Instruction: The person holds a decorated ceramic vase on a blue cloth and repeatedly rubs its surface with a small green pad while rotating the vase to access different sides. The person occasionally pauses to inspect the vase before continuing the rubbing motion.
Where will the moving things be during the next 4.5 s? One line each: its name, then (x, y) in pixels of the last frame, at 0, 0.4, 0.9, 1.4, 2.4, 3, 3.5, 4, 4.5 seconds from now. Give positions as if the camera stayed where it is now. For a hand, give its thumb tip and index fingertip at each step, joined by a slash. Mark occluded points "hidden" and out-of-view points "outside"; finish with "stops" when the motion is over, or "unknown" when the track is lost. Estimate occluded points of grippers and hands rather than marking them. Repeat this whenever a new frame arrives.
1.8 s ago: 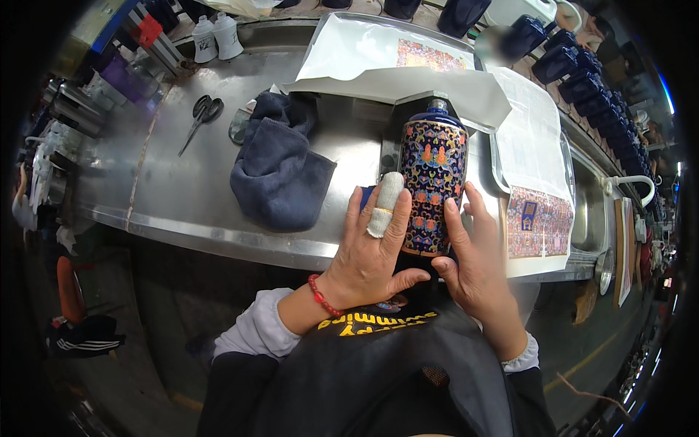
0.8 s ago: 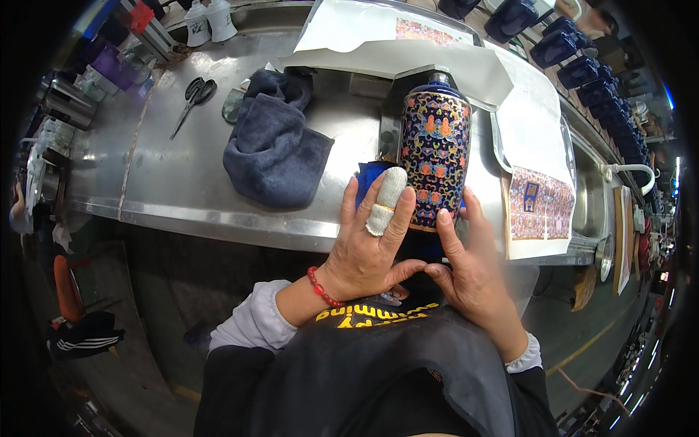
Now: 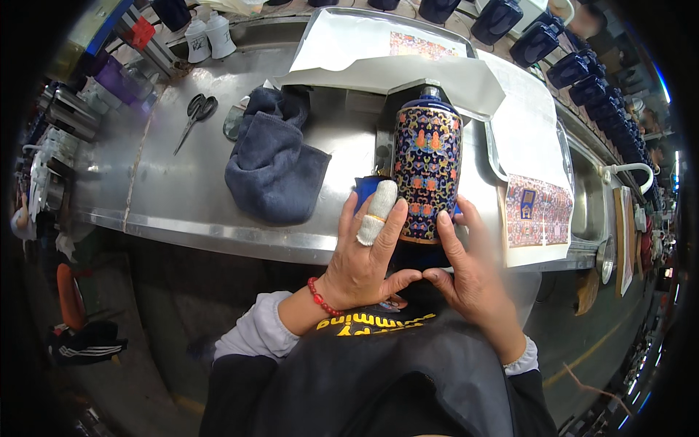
decorated blue ceramic vase: (427, 169) (427, 169) (427, 168) (425, 167) (425, 166) (425, 168) (425, 165) (425, 150) (427, 144)
left hand: (422, 279)/(405, 203) (422, 281)/(405, 202) (417, 279)/(432, 249) (429, 290)/(446, 260) (427, 278)/(429, 241) (421, 279)/(423, 246) (457, 299)/(452, 235) (476, 268)/(457, 190) (471, 248)/(438, 164)
right hand: (424, 277)/(434, 216) (424, 275)/(434, 214) (427, 266)/(443, 206) (430, 261)/(450, 202) (432, 258)/(454, 196) (433, 258)/(455, 195) (430, 258)/(441, 205) stops

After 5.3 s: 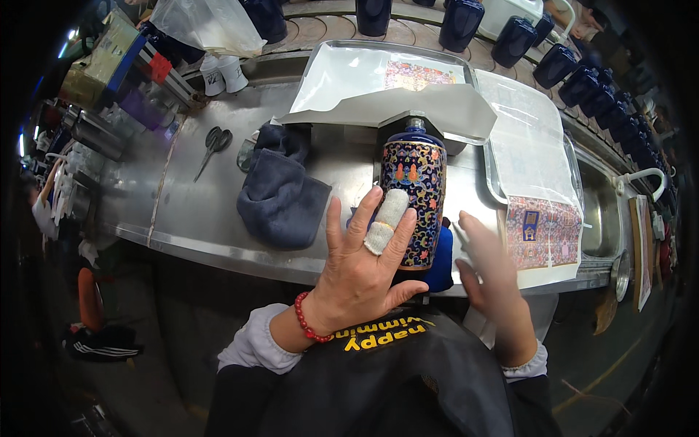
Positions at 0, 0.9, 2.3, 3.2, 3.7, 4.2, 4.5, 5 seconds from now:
small green pad: hidden (423, 305) (416, 130) (460, 207) (463, 187) (484, 196) (480, 201) (435, 196)
left hand: (428, 286)/(412, 213) (403, 272)/(374, 202) (385, 255)/(366, 173) (405, 187)/(385, 146) (399, 185)/(385, 144) (411, 251)/(425, 197) (420, 221)/(432, 172) (386, 207)/(392, 154)
right hand: (455, 262)/(461, 221) (444, 290)/(433, 280) (420, 155)/(429, 149) (464, 217)/(462, 205) (461, 195)/(457, 174) (479, 207)/(477, 191) (480, 210)/(479, 196) (443, 203)/(432, 180)

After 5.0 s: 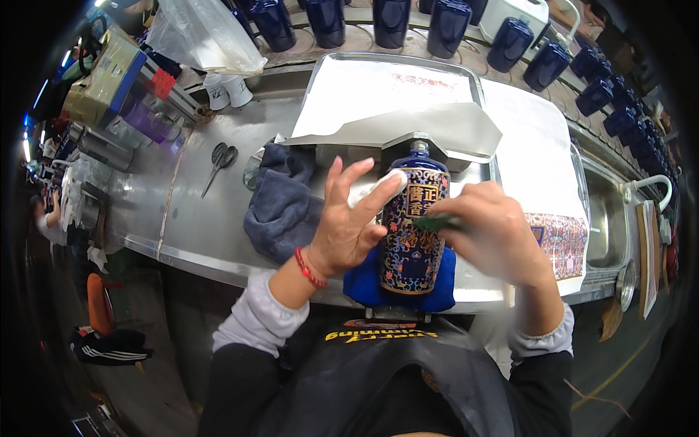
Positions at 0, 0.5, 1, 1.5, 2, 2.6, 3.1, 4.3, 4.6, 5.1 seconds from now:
small green pad: (437, 223) (410, 189) (466, 256) (408, 309) (445, 250) (465, 207) (457, 211) hidden hidden hidden
left hand: (388, 234)/(395, 178) (379, 240)/(380, 181) (404, 335)/(414, 308) (388, 305)/(385, 264) (411, 285)/(391, 223) (411, 286)/(379, 220) (404, 293)/(372, 191) (411, 291)/(403, 217) (412, 307)/(388, 211) (430, 266)/(412, 171)
right hand: (445, 229)/(434, 207) (422, 217)/(405, 206) (465, 271)/(460, 252) (428, 326)/(416, 315) (441, 254)/(451, 221) (462, 197)/(465, 171) (458, 205)/(457, 180) (458, 212)/(443, 169) (455, 209)/(438, 168) (454, 207)/(432, 169)

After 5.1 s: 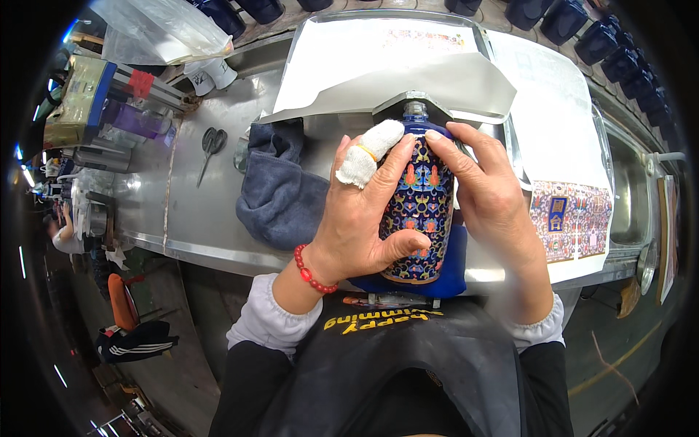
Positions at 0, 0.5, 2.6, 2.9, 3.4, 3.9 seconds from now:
small green pad: hidden hidden (493, 232) (525, 217) (525, 165) (505, 155)
left hand: (432, 255)/(407, 140) (433, 241)/(409, 135) (416, 272)/(369, 186) (388, 239)/(356, 173) (392, 141)/(408, 124) (403, 136)/(408, 125)
right hand: (463, 178)/(432, 135) (465, 177)/(433, 133) (468, 245)/(491, 201) (518, 220)/(536, 202) (520, 158)/(524, 133) (500, 149)/(502, 124)

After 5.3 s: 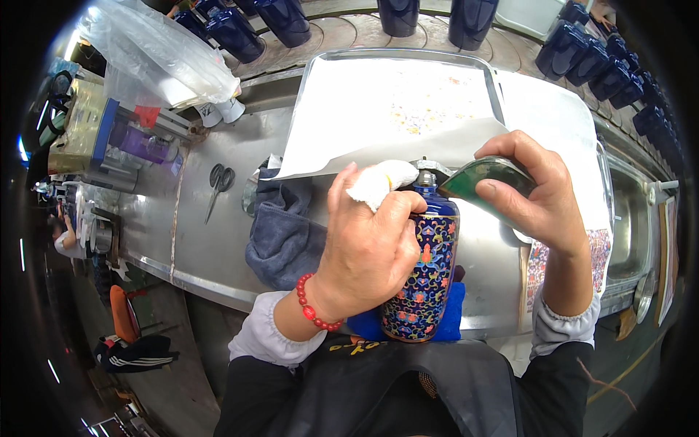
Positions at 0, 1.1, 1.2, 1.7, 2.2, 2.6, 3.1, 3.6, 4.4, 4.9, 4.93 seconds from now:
small green pad: (485, 179) (451, 174) (446, 175) hidden hidden hidden hidden hidden hidden hidden hidden
left hand: (399, 225)/(417, 205) (390, 226)/(396, 209) (391, 225)/(395, 208) (408, 212)/(401, 193) (411, 212)/(402, 191) (410, 212)/(403, 191) (414, 210)/(407, 188) stops
right hand: (478, 185)/(482, 162) (442, 189)/(431, 163) (443, 191)/(430, 167) (472, 234)/(447, 210) (463, 237)/(438, 217) (466, 232)/(438, 213) (469, 235)/(440, 213) (467, 234)/(431, 211) stops

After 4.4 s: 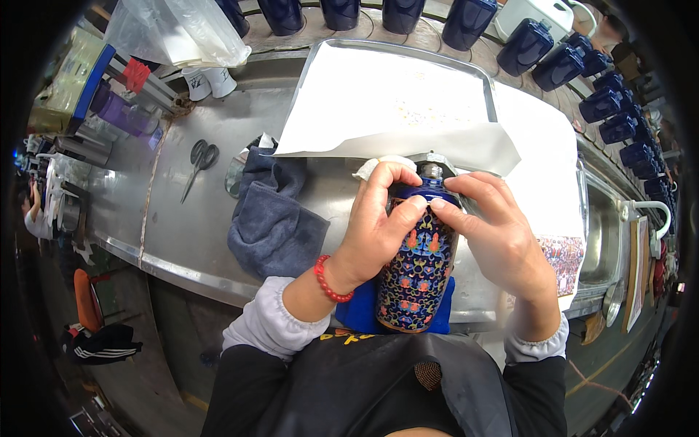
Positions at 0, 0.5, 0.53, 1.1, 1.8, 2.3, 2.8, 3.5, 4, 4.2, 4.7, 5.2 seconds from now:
small green pad: hidden hidden hidden hidden (472, 209) (469, 207) (488, 206) hidden hidden hidden hidden hidden
left hand: (415, 203)/(415, 182) (420, 204)/(414, 182) (420, 204)/(414, 182) (412, 204)/(414, 180) (416, 201)/(416, 180) (415, 202)/(417, 179) (416, 200)/(414, 176) (415, 197)/(408, 165) (435, 290)/(424, 207) (415, 295)/(402, 202) (408, 281)/(394, 194) (420, 300)/(404, 209)
right hand: (464, 230)/(439, 203) (465, 233)/(441, 202) (465, 233)/(441, 202) (474, 230)/(449, 194) (487, 211)/(471, 181) (484, 207)/(466, 177) (499, 221)/(493, 185) (472, 258)/(459, 218) (462, 261)/(456, 220) (466, 259)/(458, 215) (465, 258)/(459, 213) (426, 275)/(437, 221)

